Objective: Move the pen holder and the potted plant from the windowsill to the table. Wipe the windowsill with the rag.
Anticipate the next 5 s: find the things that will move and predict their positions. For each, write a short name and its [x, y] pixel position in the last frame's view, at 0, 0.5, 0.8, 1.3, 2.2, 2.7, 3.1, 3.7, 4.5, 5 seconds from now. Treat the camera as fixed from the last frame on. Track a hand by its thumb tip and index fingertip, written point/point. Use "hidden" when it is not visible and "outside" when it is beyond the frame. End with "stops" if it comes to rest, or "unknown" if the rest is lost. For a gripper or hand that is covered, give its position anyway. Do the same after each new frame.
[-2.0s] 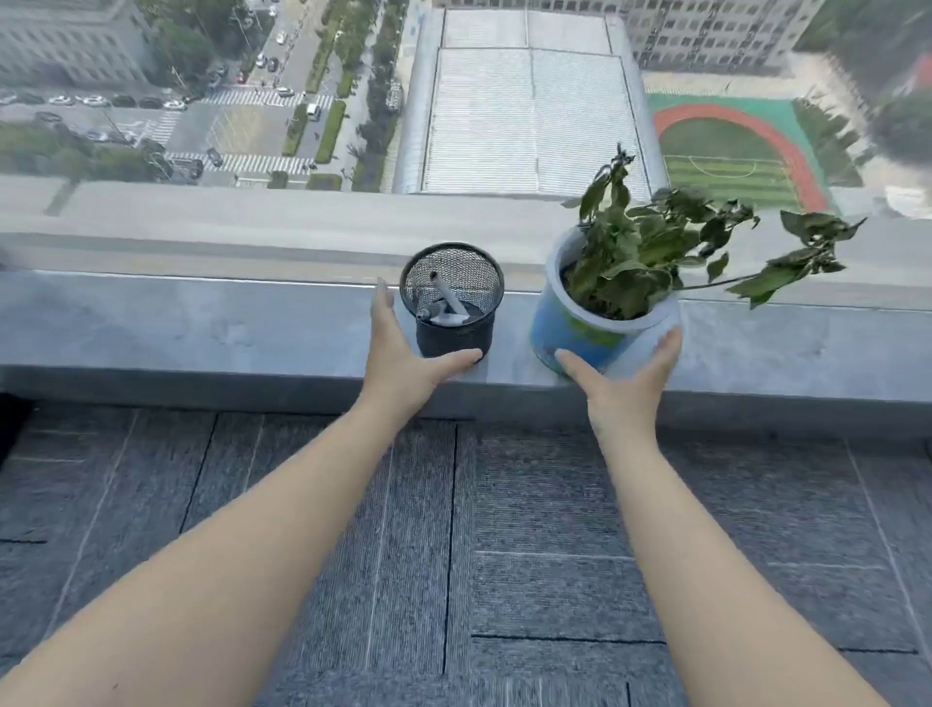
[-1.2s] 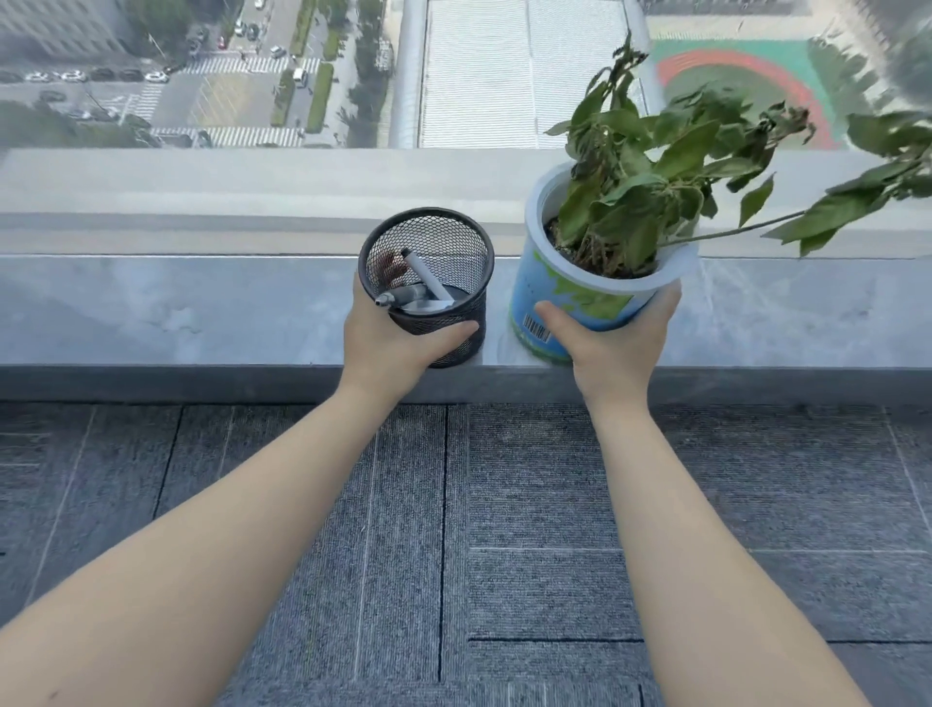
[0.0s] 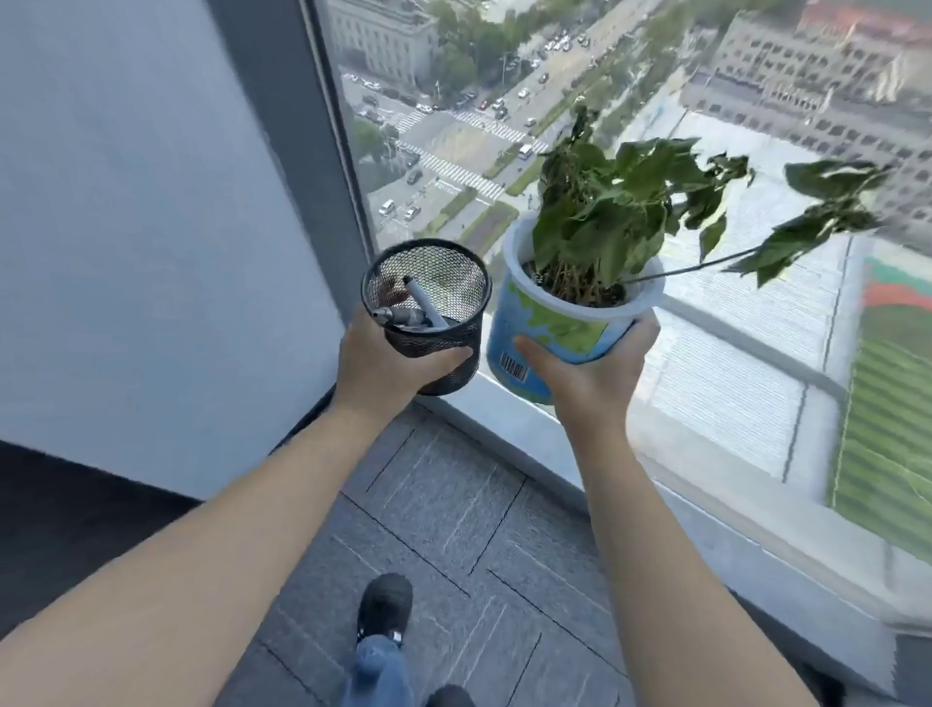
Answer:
black mesh pen holder: [430, 313] outside hidden hidden hidden hidden hidden hidden hidden hidden
potted plant in blue pot: [581, 283] outside hidden hidden hidden hidden hidden hidden hidden hidden
left hand: [469, 346]/[419, 311] outside unknown
right hand: [515, 347]/[604, 298] outside unknown

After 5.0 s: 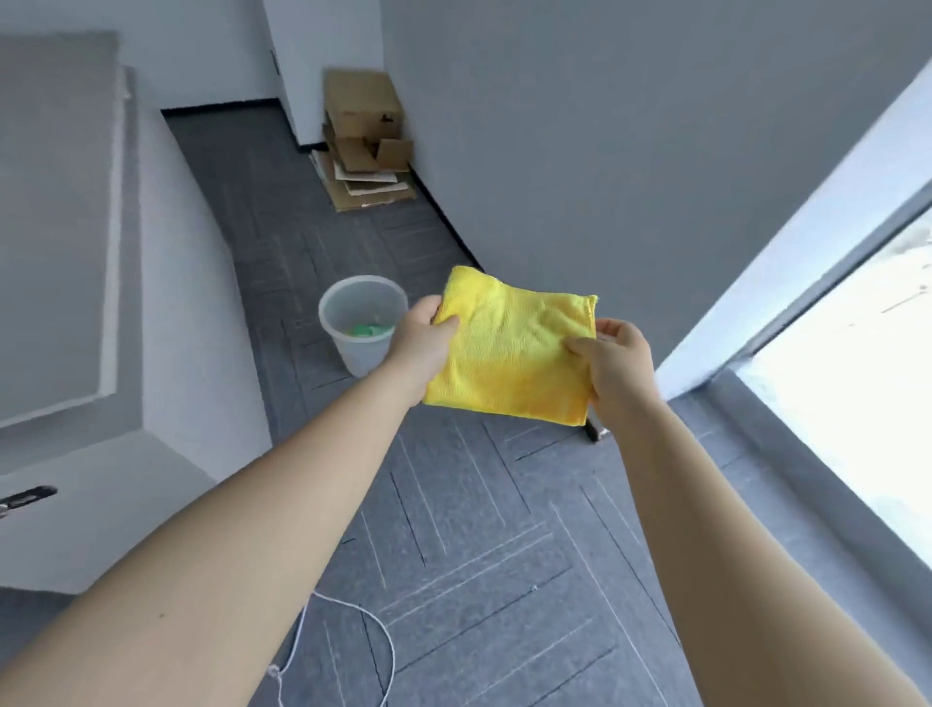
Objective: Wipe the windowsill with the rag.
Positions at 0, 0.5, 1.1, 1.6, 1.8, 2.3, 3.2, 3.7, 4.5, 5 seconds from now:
yellow rag: [513, 347] [889, 409] outside [890, 387] [845, 401] [798, 418] [781, 404] [774, 396] [747, 375] [777, 399]
left hand: [456, 314]/[461, 299] [847, 354]/[844, 344] [926, 333]/outside [862, 363]/[873, 357] [823, 380]/[833, 375] [784, 398]/[784, 390] [738, 383]/[734, 375] [726, 375]/[725, 369] [736, 371]/[729, 361] [751, 379]/[743, 370]
right hand: [566, 340]/[581, 322] outside outside [929, 406]/outside [877, 418]/[881, 409] [821, 432]/[828, 425] [764, 397]/[773, 388] [754, 385]/[766, 378] [730, 371]/[732, 360] [764, 392]/[769, 384]

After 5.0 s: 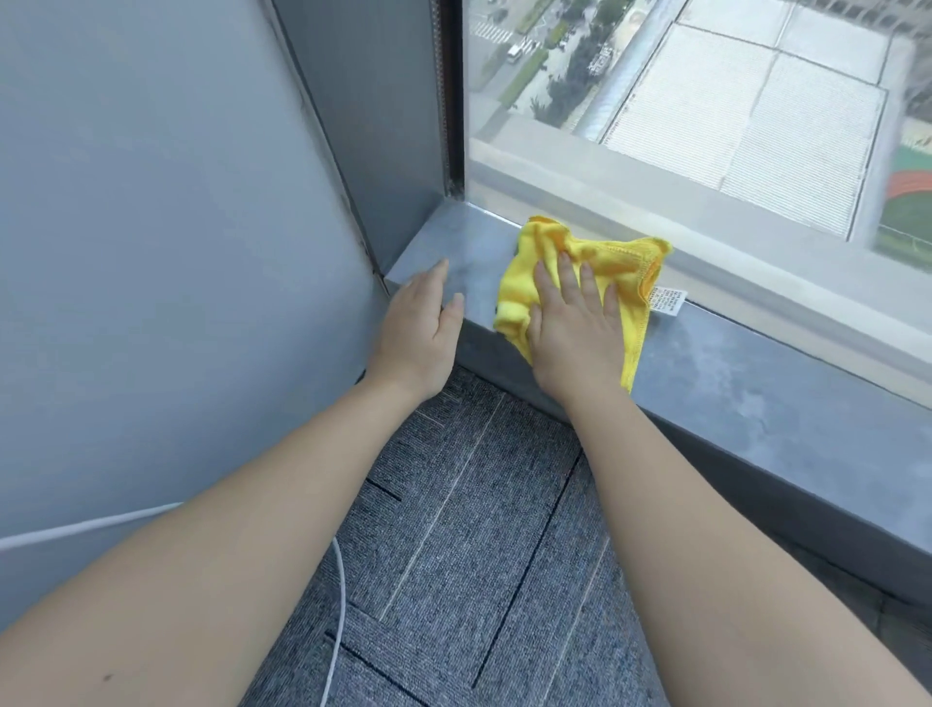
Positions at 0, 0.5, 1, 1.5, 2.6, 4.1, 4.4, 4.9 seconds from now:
yellow rag: [578, 299] [587, 314] [589, 314] [566, 328] [697, 373] outside [923, 469] outside
left hand: [462, 293]/[441, 261] [478, 291]/[465, 256] [455, 279]/[442, 247] [476, 293]/[466, 260] [621, 340]/[604, 304] [855, 433]/[805, 374] [832, 457]/[767, 385] outside
right hand: [533, 301]/[539, 257] [526, 320]/[536, 271] [523, 308]/[550, 262] [515, 343]/[507, 292] [633, 375]/[640, 321] outside [850, 448]/[871, 390] outside

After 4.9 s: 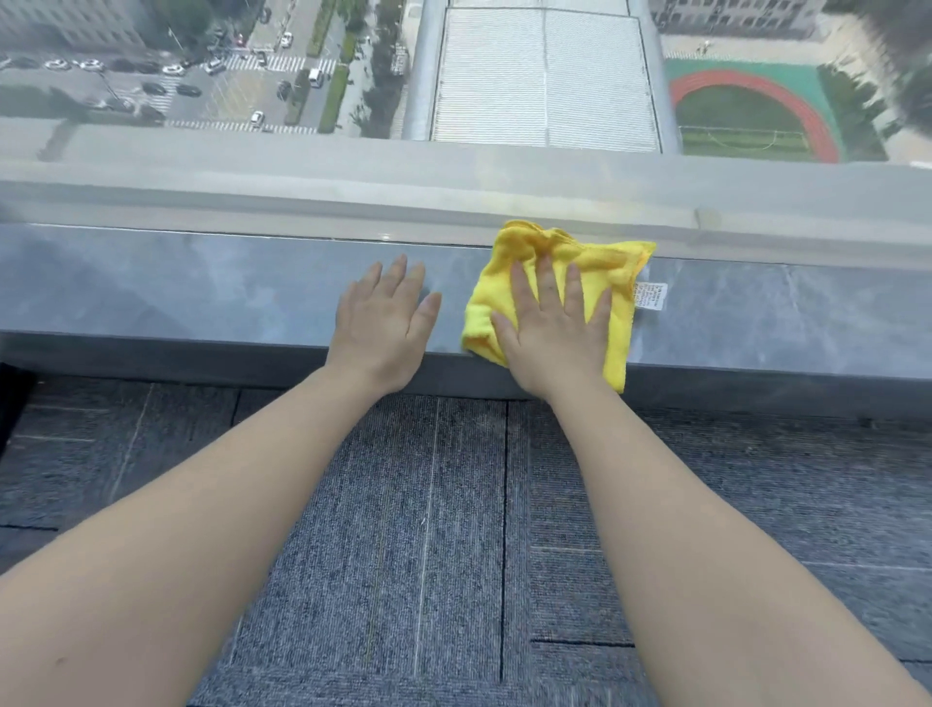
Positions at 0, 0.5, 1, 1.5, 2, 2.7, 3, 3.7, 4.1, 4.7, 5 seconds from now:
yellow rag: [556, 303] [596, 298] [535, 313] [724, 316] [734, 328] [790, 308] [838, 319] outside outside outside outside
left hand: [436, 291]/[417, 262] [425, 302]/[396, 276] [433, 285]/[419, 253] [558, 297]/[536, 264] [645, 330]/[607, 294] [734, 354]/[661, 314] [772, 329]/[716, 288] [850, 323]/[796, 282] [929, 323]/[867, 282] outside/[907, 272] outside
right hand: [497, 307]/[519, 256] [524, 277]/[571, 247] [480, 331]/[477, 282] [652, 299]/[699, 272] [689, 349]/[667, 302] [737, 313]/[734, 265] [797, 337]/[770, 290] [895, 294]/[924, 264] outside outside outside

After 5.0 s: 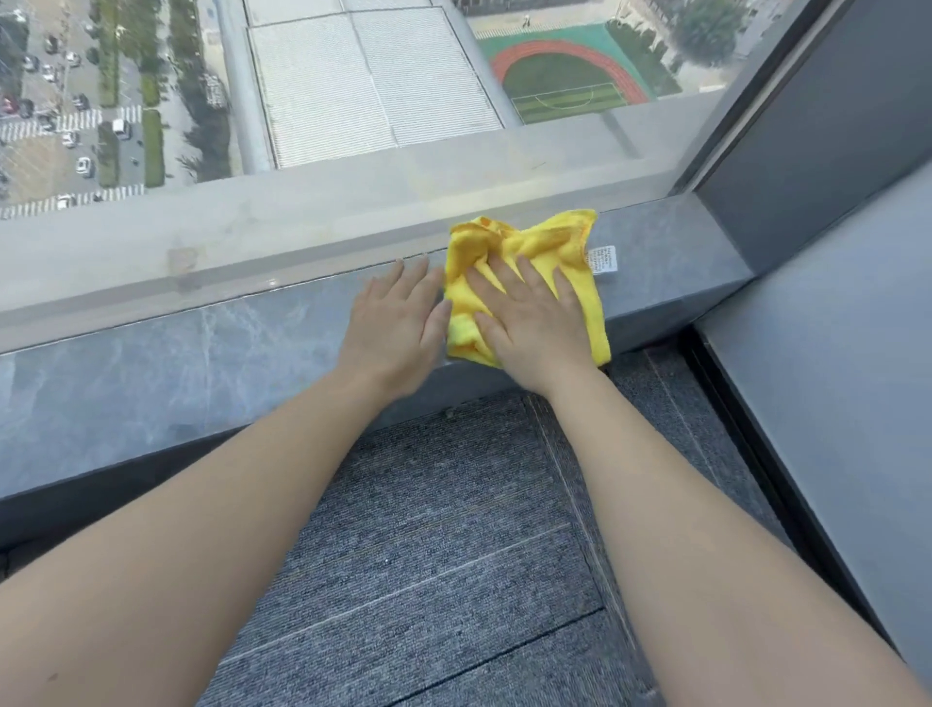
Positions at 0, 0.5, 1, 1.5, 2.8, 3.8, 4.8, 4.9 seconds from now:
yellow rag: [526, 289] [651, 257] [659, 259] [680, 240] [465, 351] hidden hidden hidden
left hand: [450, 303]/[436, 262] [507, 277]/[492, 253] [611, 264]/[583, 246] [616, 258]/[598, 242] [450, 243]/[459, 274] unknown
right hand: [475, 307]/[468, 258] [596, 243]/[625, 211] [610, 259]/[624, 217] [651, 224]/[675, 193] [525, 327]/[510, 338] unknown

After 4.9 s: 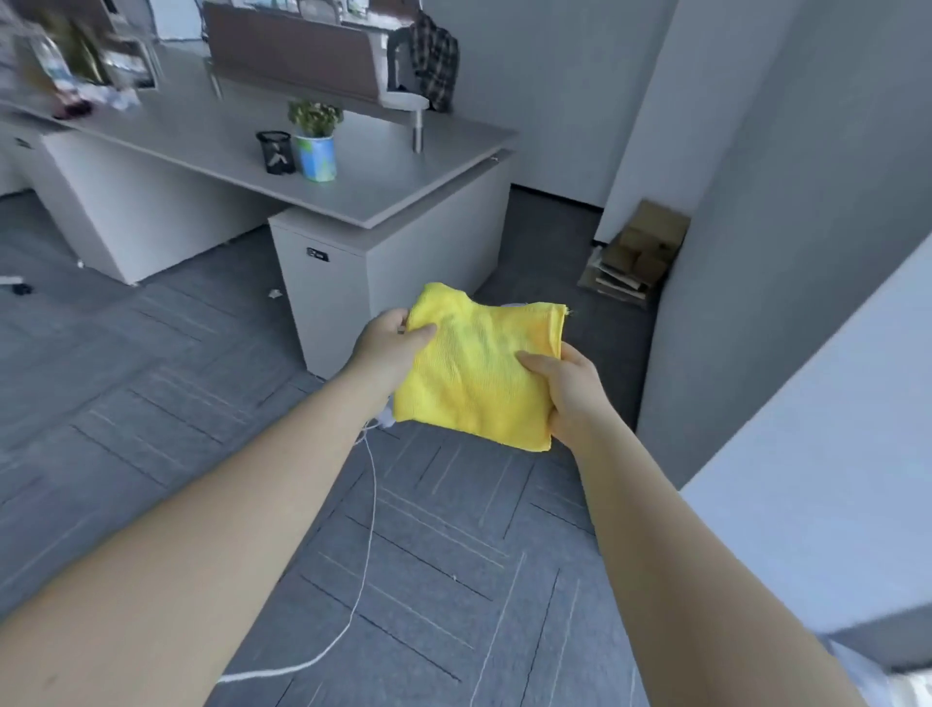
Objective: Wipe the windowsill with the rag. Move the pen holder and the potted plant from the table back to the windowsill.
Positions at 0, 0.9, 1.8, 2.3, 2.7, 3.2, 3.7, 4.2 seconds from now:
black mesh pen holder: [277, 153] [277, 153] [277, 153] [277, 153] [277, 153] [282, 153] [279, 143] [322, 149]
potted plant in blue pot: [315, 141] [315, 141] [315, 141] [315, 141] [315, 141] [319, 141] [322, 133] [358, 133]
yellow rag: [481, 367] [357, 176] [371, 230] [364, 215] [377, 216] stops
left hand: [435, 320]/[435, 318] [315, 137]/[318, 136] [338, 190]/[346, 191] [315, 169]/[314, 170] [273, 156]/[251, 148] [290, 157]/[287, 154] [289, 144]/[284, 142] [323, 149]/[325, 154]
right hand: [520, 353]/[527, 339] [370, 151]/[372, 144] [373, 202]/[383, 199] [341, 184]/[360, 178] [304, 167]/[338, 161] [301, 160]/[333, 155] [304, 151]/[337, 149] [338, 157]/[376, 145]

